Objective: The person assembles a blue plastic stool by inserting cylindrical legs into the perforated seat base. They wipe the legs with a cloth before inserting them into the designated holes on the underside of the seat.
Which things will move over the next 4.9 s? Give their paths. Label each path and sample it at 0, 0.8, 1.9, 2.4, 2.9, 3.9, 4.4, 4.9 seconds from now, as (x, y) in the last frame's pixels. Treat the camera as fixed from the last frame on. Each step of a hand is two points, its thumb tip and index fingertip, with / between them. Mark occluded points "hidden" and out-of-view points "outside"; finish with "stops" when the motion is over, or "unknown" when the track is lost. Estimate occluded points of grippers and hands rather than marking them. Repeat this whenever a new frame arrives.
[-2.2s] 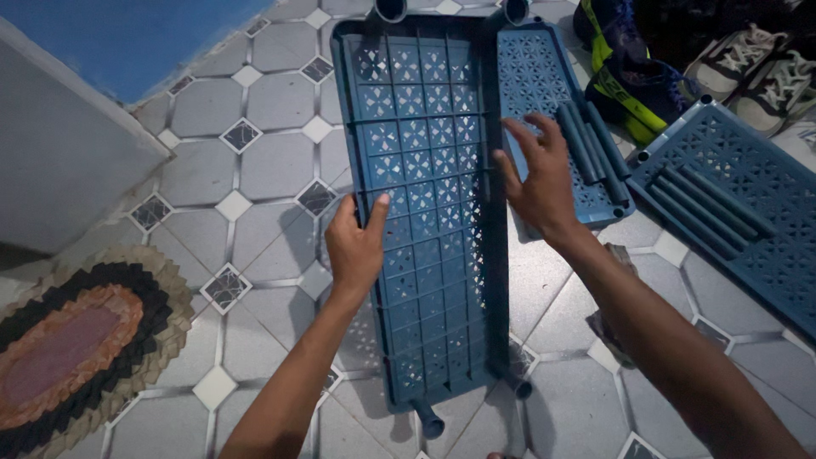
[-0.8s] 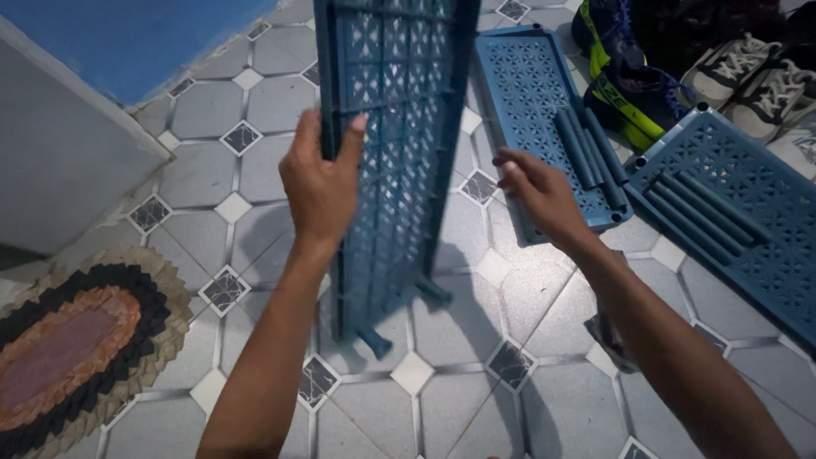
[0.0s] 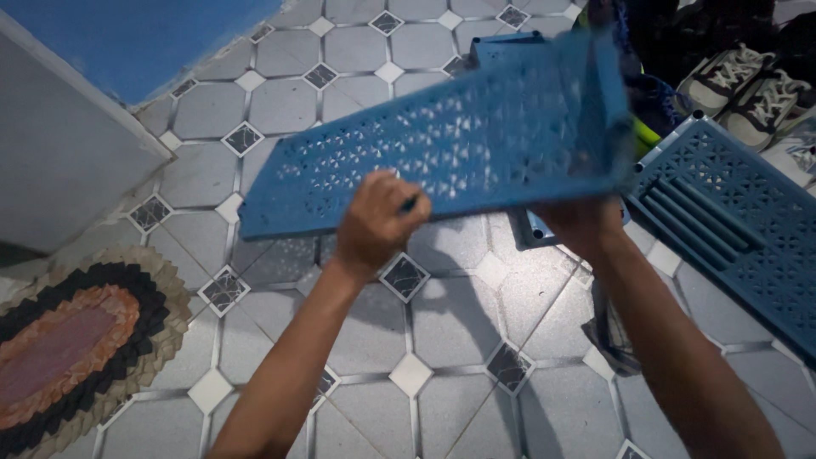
blue perforated plastic panel: (440, 147) (402, 194) (388, 177) (383, 190) (381, 214) (354, 182) (353, 173) (345, 171)
blue plastic tube leg: (569, 153) (569, 153) (569, 153) (569, 153) (569, 153) (569, 153) (569, 153) (594, 138)
left hand: (424, 196)/(426, 199) (355, 236)/(370, 214) (358, 252)/(352, 237) (319, 255)/(318, 225) (293, 251)/(293, 224) (358, 242)/(363, 201) (362, 229)/(351, 187) (449, 221)/(444, 192)
right hand: (595, 157)/(535, 142) (509, 241)/(497, 234) (472, 244)/(467, 244) (426, 280)/(430, 248) (421, 273)/(424, 239) (488, 239)/(482, 232) (597, 210)/(608, 196) (597, 189)/(611, 189)

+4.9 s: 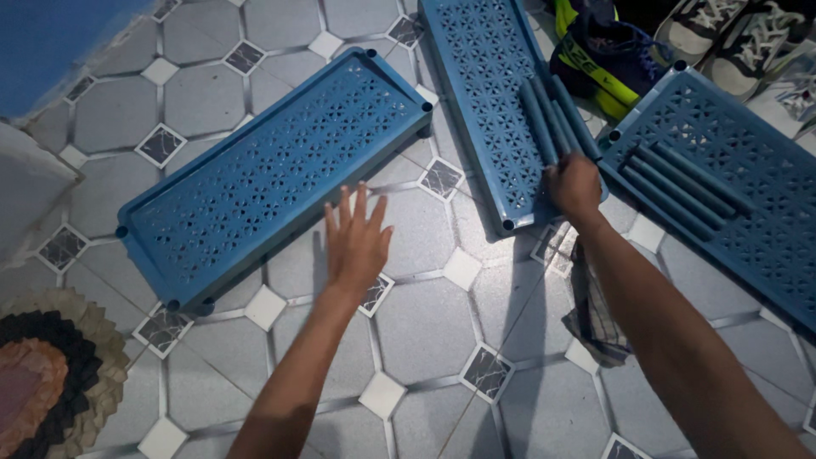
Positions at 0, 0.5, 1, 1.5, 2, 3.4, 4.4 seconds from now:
blue plastic tube leg: (539, 122) (446, 182) (427, 230) (430, 268) (424, 295) (423, 280) (429, 284)
gray checked cloth: (592, 310) (592, 310) (584, 299) (515, 301) (473, 317) (452, 292) (463, 301)
left hand: (393, 230)/(383, 197) (439, 183)/(425, 170) (440, 214)/(439, 206) (445, 270)/(436, 247) (444, 290)/(439, 273) (436, 267)/(431, 252) (437, 260)/(440, 269)
right hand: (549, 168)/(564, 166) (466, 244)/(467, 238) (576, 272)/(595, 249) (526, 266)/(531, 235) (463, 284)/(466, 255) (445, 282)/(427, 257) (469, 264)/(460, 235)

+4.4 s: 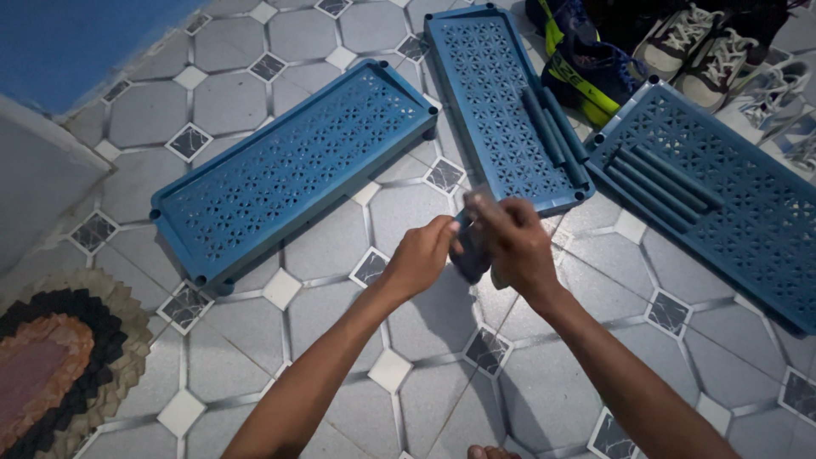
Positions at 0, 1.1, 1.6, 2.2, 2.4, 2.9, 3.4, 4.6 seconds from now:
blue plastic tube leg: (449, 233) (434, 253) (439, 256) (462, 237) (457, 230) (455, 227) (445, 208) (438, 199)
gray checked cloth: (478, 249) (478, 249) (474, 256) (481, 264) (474, 272) (476, 265) (457, 215) (499, 235)
left hand: (453, 225)/(455, 236) (456, 231)/(463, 228) (454, 228)/(464, 243) (458, 237)/(459, 211) (455, 232)/(455, 208) (461, 220)/(456, 190) (444, 205)/(450, 188) (406, 183)/(404, 192)
right hand: (481, 232)/(475, 202) (486, 230)/(478, 201) (484, 230)/(481, 201) (477, 229)/(469, 213) (476, 227)/(461, 217) (465, 227)/(459, 211) (457, 221)/(458, 199) (494, 204)/(499, 180)

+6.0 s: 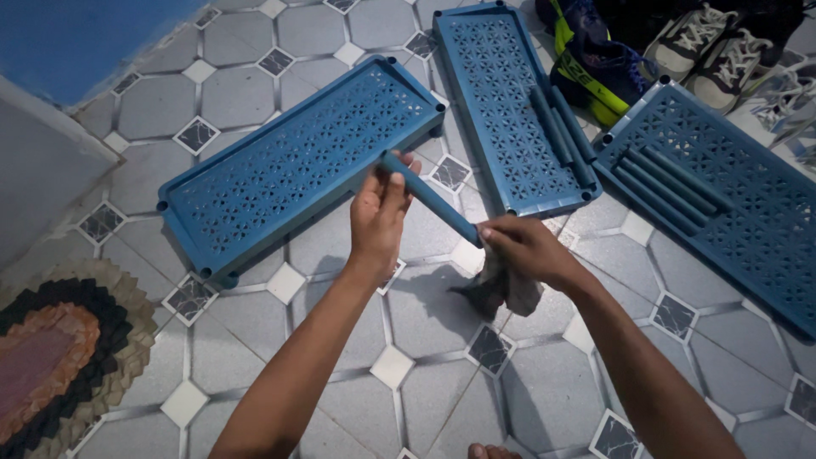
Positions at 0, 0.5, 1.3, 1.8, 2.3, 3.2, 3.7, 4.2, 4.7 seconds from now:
blue plastic tube leg: (432, 199) (433, 195) (458, 201) (463, 205) (474, 194) (473, 201) (467, 202) (472, 206) (481, 210)
gray checked cloth: (506, 278) (466, 224) (486, 235) (465, 262) (457, 264) (523, 230) (525, 251) (528, 242) (513, 228)
left hand: (397, 176)/(401, 155) (405, 186)/(393, 178) (413, 197)/(425, 224) (412, 204)/(430, 232) (414, 206)/(431, 238) (442, 225)/(428, 227) (434, 214)/(426, 210) (440, 229)/(427, 214) (439, 218)/(449, 259)
right hand: (489, 235)/(478, 237) (458, 222)/(449, 197) (485, 205)/(480, 180) (466, 219)/(466, 195) (452, 235)/(444, 212) (541, 171)/(533, 164) (535, 187)/(522, 192) (539, 190)/(530, 194) (543, 175)/(542, 162)

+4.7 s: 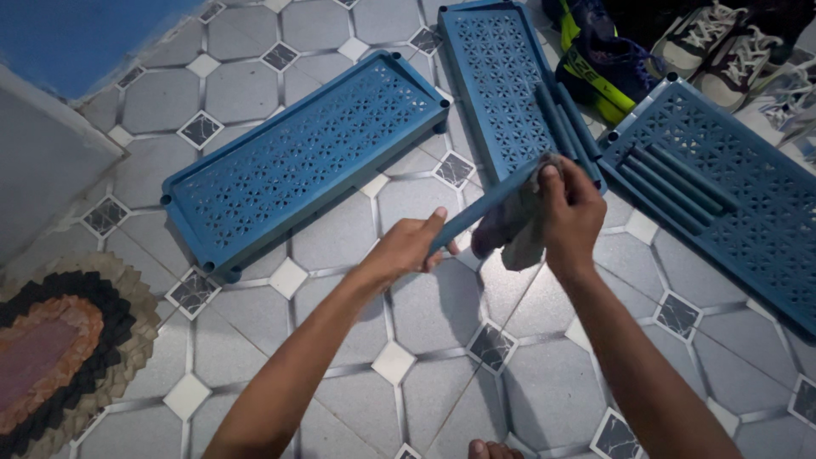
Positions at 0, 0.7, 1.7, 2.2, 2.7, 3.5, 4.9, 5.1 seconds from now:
blue plastic tube leg: (485, 207) (479, 215) (455, 227) (458, 222) (457, 211) (439, 217) (427, 226) (432, 228)
gray checked cloth: (516, 226) (516, 209) (496, 270) (515, 263) (518, 269) (480, 262) (567, 259) (549, 260)
left hand: (442, 215)/(451, 256) (447, 218)/(460, 266) (462, 244)/(437, 230) (442, 236)/(429, 222) (445, 210)/(439, 192) (454, 230)/(456, 191) (408, 186)/(415, 198) (411, 188)/(419, 197)
right hand: (547, 171)/(546, 159) (521, 189)/(518, 171) (463, 242)/(463, 221) (501, 233)/(504, 219) (502, 238)/(502, 236) (472, 224)/(472, 206) (559, 249)/(550, 233) (528, 223)/(522, 214)

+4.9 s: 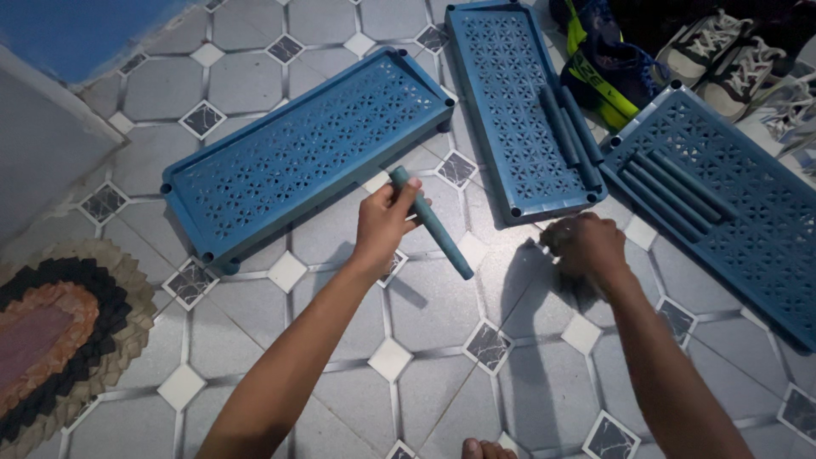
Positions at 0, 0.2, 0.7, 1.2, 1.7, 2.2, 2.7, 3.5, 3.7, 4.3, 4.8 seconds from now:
blue plastic tube leg: (432, 223) (436, 225) (444, 203) (475, 187) (501, 180) (513, 192) (486, 204) (470, 220) stops
left hand: (415, 182)/(421, 195) (417, 185)/(425, 193) (390, 188)/(398, 194) (315, 181)/(316, 186) (298, 199)/(301, 202) (283, 201)/(280, 202) (421, 244)/(419, 196) (425, 258)/(435, 207) stops
right hand: (561, 251)/(553, 235) (532, 224)/(527, 215) (468, 226)/(465, 209) (505, 213)/(497, 207) (516, 205)/(502, 201) (496, 225)/(492, 220) (468, 233)/(467, 217) (459, 240)/(453, 228) (457, 241)/(454, 228) (453, 243)/(459, 231) (459, 238)/(451, 230)

